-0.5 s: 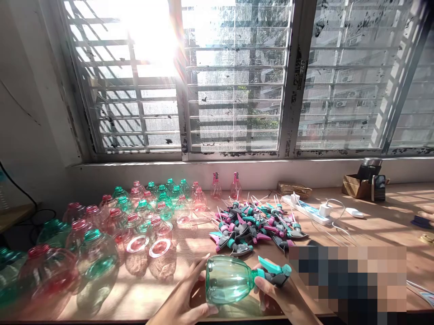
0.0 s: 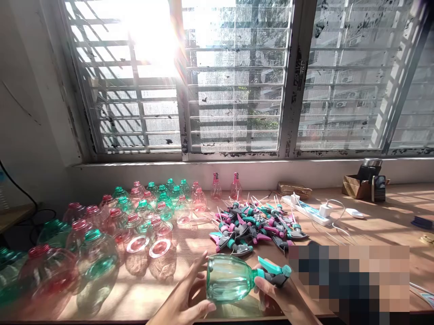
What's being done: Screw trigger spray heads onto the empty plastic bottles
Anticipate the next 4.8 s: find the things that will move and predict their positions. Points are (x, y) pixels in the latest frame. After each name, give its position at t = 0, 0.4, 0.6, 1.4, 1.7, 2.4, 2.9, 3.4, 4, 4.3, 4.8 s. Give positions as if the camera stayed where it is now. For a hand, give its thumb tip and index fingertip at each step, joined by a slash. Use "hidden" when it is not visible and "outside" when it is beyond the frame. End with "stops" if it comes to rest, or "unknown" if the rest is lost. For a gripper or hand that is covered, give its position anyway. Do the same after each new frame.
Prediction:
left hand: (207, 300)/(206, 252) (210, 303)/(208, 252) (210, 303)/(210, 254) (209, 310)/(212, 259) (208, 311)/(208, 254) (209, 308)/(210, 258) (208, 311)/(209, 256) (209, 312)/(210, 258) (210, 306)/(208, 253) stops
right hand: (255, 276)/(251, 284) (256, 275)/(257, 293) (257, 276)/(254, 280) (259, 273)/(255, 277) (259, 272)/(255, 277) (256, 276)/(253, 277) (256, 275)/(253, 282) (255, 276)/(255, 285) (255, 275)/(255, 287) (254, 276)/(252, 278) (255, 277)/(254, 283)

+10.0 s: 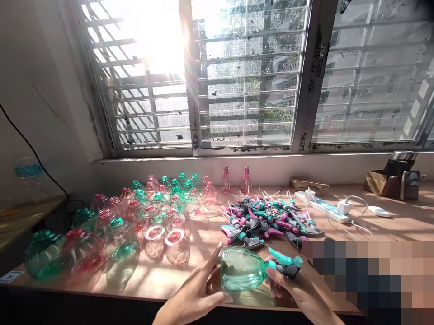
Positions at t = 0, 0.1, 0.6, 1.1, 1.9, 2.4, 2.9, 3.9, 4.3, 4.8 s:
right hand: (268, 267)/(271, 285) (267, 267)/(272, 287) (269, 264)/(266, 275) unknown

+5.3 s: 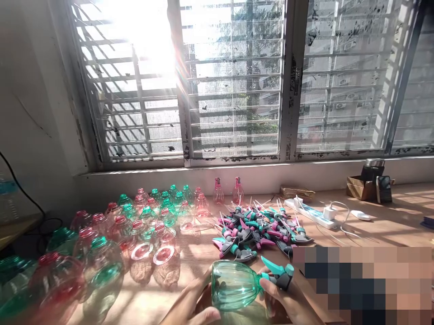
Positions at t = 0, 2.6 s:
left hand: (215, 313)/(215, 269) (216, 309)/(212, 260)

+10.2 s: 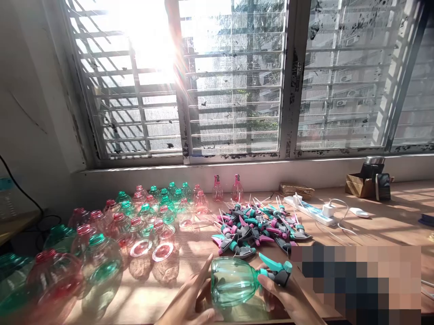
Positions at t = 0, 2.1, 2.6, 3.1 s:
right hand: (261, 275)/(260, 288) (261, 275)/(262, 294) (260, 278)/(254, 277) (261, 278)/(260, 291)

